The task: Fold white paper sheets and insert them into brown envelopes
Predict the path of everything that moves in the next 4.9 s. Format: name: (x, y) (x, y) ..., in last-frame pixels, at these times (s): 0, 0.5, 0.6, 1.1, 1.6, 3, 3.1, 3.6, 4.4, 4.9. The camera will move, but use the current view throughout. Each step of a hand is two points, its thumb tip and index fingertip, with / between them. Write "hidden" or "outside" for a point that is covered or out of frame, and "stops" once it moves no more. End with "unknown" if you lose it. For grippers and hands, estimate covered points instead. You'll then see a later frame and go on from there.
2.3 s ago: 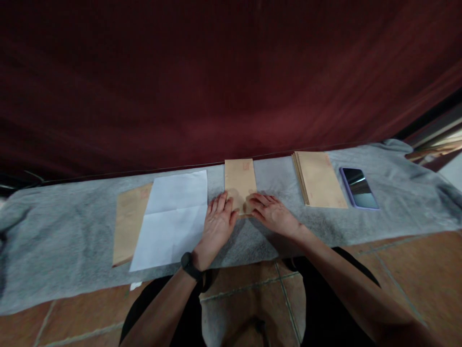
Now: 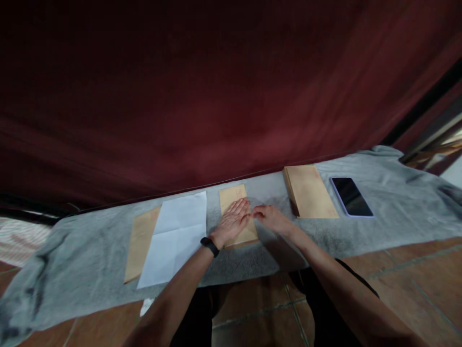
left hand: (248, 216)/(250, 204) (255, 248)/(257, 230) (257, 254)/(258, 234) (261, 271)/(259, 240) (261, 280)/(259, 247) (232, 251)/(239, 244) (232, 249)/(238, 245) (232, 244)/(238, 242) (244, 262)/(239, 241) (246, 264)/(239, 242)
right hand: (257, 215)/(249, 218) (242, 222)/(235, 213) (240, 225)/(233, 215) (240, 212)/(237, 199) (238, 239)/(229, 226) (247, 251)/(240, 238) (248, 248)/(240, 238) (246, 249)/(238, 240) (255, 256)/(249, 237) (250, 259)/(243, 242)

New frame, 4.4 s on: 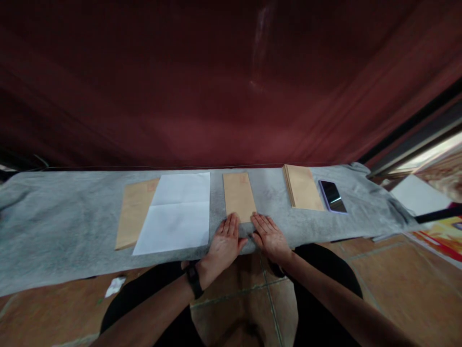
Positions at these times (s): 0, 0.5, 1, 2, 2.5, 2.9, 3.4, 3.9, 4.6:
left hand: (244, 239)/(241, 220) (245, 241)/(240, 222) (234, 227)/(234, 209) (244, 215)/(241, 208) (236, 218)/(225, 203) (227, 212)/(229, 206) (248, 190)/(248, 181) (245, 203)/(248, 194) (251, 224)/(256, 216)
right hand: (254, 235)/(251, 218) (250, 237)/(244, 221) (247, 232)/(244, 221) (244, 214)/(244, 214) (244, 214)/(238, 207) (237, 226)/(234, 209) (235, 226)/(233, 209) (249, 222)/(239, 218) (243, 207)/(236, 199)

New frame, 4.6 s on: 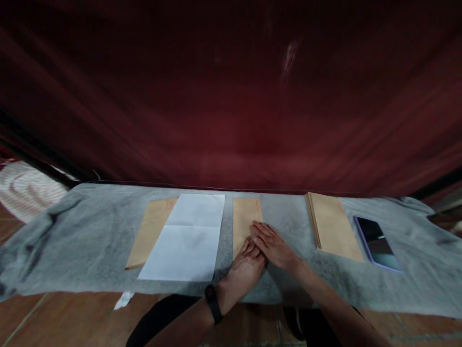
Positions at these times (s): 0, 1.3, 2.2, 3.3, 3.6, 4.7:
left hand: (265, 261)/(271, 252) (271, 275)/(273, 261) (258, 253)/(261, 255) (266, 243)/(266, 227) (272, 277)/(274, 254) (257, 272)/(252, 247)
right hand: (257, 239)/(250, 228) (262, 239)/(255, 225) (268, 251)/(255, 237) (273, 238)/(267, 241) (263, 237)/(253, 231) (254, 248)/(253, 231)

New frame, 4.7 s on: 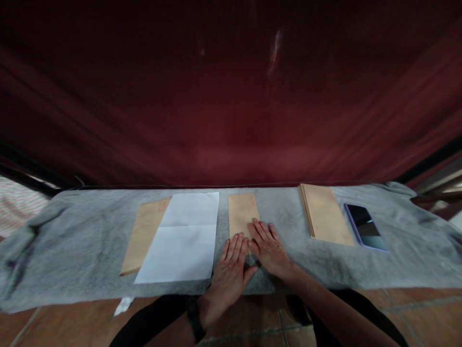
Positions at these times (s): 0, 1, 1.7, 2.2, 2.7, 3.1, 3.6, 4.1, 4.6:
brown envelope: (245, 223) (245, 223) (245, 223) (245, 223) (245, 223) (245, 223) (245, 223) (245, 220) (250, 207)
left hand: (254, 266)/(249, 242) (259, 244)/(254, 223) (258, 245)/(258, 226) (263, 251)/(267, 236) (269, 271)/(273, 245) (266, 269)/(271, 248) (261, 256)/(264, 245) (255, 248)/(263, 239) (238, 221)/(237, 219)
right hand: (251, 242)/(249, 226) (260, 222)/(257, 225) (263, 220)/(261, 221) (254, 215)/(250, 206) (257, 219)/(250, 210) (266, 217)/(259, 215) (262, 221)/(259, 225) (256, 228)/(254, 224) (262, 216)/(260, 212)

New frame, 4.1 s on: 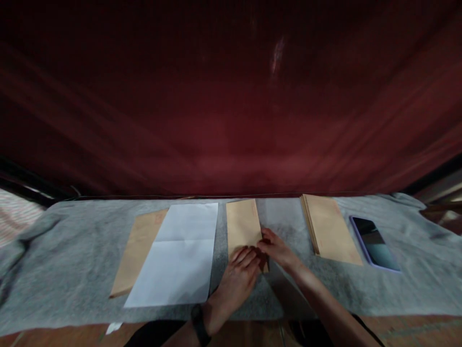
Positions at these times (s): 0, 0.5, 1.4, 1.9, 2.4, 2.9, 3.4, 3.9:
brown envelope: (245, 234) (250, 220) (237, 206) (241, 205) (238, 203) (240, 205) (247, 224) (245, 239)
left hand: (256, 267)/(264, 257) (237, 237)/(237, 233) (241, 240)/(238, 235) (237, 237)/(235, 231) (239, 237)/(238, 232) (238, 236)/(235, 226) (244, 252)/(243, 240) (244, 269)/(238, 261)
right hand: (257, 243)/(255, 239) (262, 232)/(261, 226) (254, 234)/(253, 235) (256, 231)/(253, 231) (256, 232)/(252, 232) (258, 229)/(257, 229) (267, 232)/(266, 229) (249, 266)/(242, 250)

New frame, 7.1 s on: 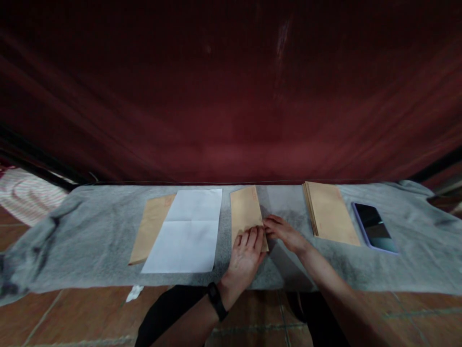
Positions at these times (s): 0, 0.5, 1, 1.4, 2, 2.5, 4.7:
brown envelope: (248, 219) (238, 202) (251, 219) (250, 221) (250, 221) (250, 221) (248, 214)
left hand: (264, 249)/(264, 230) (220, 214)/(222, 204) (245, 233)/(234, 220) (243, 237)/(233, 223) (258, 246)/(259, 230) (261, 217)/(263, 206) (253, 232)/(249, 219)
right hand: (261, 221)/(261, 225) (257, 222)/(251, 222) unknown

